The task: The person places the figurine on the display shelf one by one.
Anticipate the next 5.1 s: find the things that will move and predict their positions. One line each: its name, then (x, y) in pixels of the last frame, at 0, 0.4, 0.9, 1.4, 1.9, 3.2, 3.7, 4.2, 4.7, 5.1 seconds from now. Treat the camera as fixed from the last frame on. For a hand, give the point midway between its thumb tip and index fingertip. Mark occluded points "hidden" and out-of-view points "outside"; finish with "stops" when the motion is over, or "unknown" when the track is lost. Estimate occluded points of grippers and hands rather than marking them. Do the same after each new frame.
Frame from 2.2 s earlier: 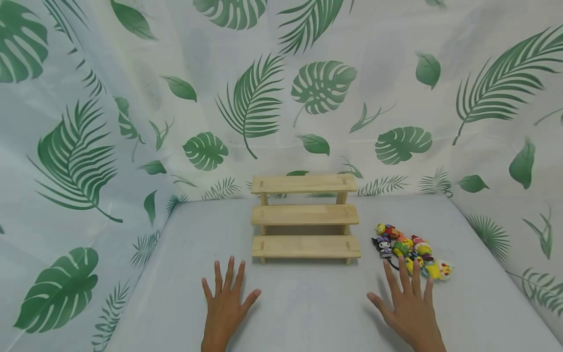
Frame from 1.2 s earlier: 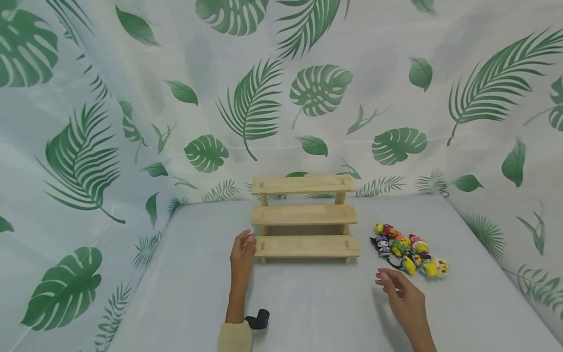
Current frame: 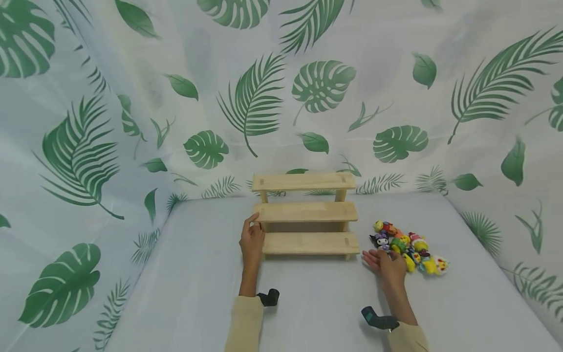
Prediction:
black and purple figurine: (382, 242) (382, 242) (382, 239) (379, 238) (375, 236) (381, 227) (377, 216) (350, 198) (320, 184) (306, 181)
right hand: (397, 248) (393, 244) (387, 241) (384, 239) (379, 238) (383, 229) (377, 218) (352, 200) (325, 188) (313, 184)

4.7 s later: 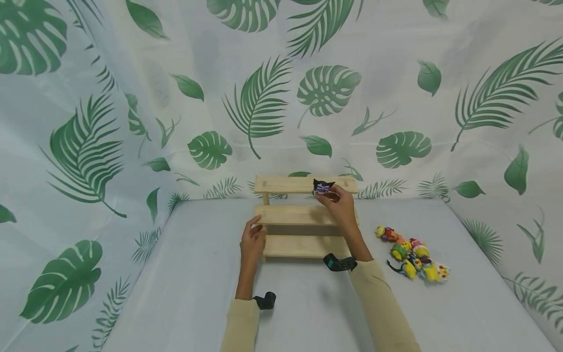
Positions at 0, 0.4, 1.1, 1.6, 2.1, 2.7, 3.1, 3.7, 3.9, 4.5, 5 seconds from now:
black and purple figurine: (323, 188) (309, 184) (298, 178) (292, 177) (285, 177) (282, 176) (279, 176) stops
right hand: (327, 192) (316, 188) (305, 182) (299, 180) (294, 181) (291, 181) (290, 182) stops

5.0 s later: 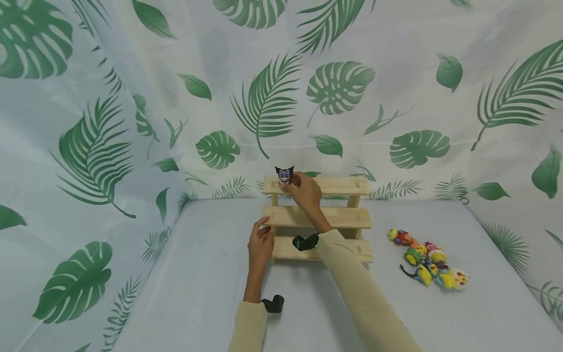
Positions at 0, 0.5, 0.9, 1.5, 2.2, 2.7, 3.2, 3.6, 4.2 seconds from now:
pink-hooded green and yellow figurine: (415, 253) (415, 253) (415, 253) (415, 253) (415, 253) (418, 252) (414, 250) (409, 249) (402, 247)
right hand: (296, 180) (302, 184) (328, 201) (376, 233) (423, 247) (429, 249) (424, 249) (418, 248) (411, 247)

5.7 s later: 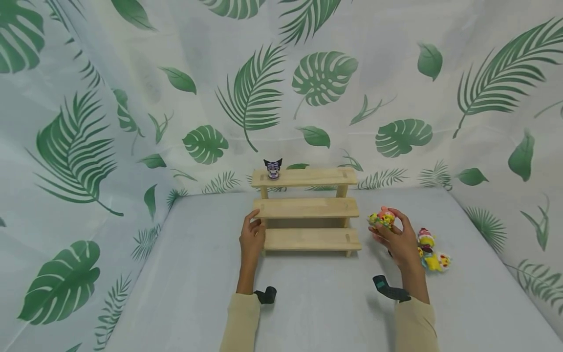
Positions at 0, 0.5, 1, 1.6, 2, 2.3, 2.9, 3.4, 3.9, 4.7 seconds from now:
pink-hooded green and yellow figurine: (383, 218) (374, 183) (338, 164) (324, 166) stops
right hand: (391, 214) (382, 181) (345, 164) (332, 167) stops

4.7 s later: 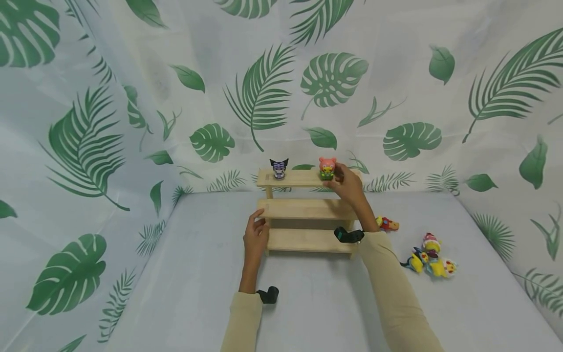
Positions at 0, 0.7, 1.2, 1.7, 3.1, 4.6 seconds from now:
white-hooded yellow figurine: (443, 268) (443, 268) (443, 268) (443, 268) (453, 273) (361, 223)
right hand: (339, 172) (343, 176) (372, 205) (432, 241) (461, 269) (364, 225)

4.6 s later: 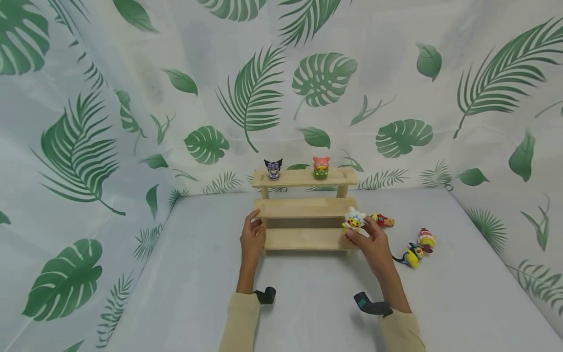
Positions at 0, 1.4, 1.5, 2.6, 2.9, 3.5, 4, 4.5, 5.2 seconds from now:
white-hooded yellow figurine: (355, 220) (283, 196) (281, 197) (275, 200) stops
right hand: (359, 222) (293, 200) (291, 200) stops

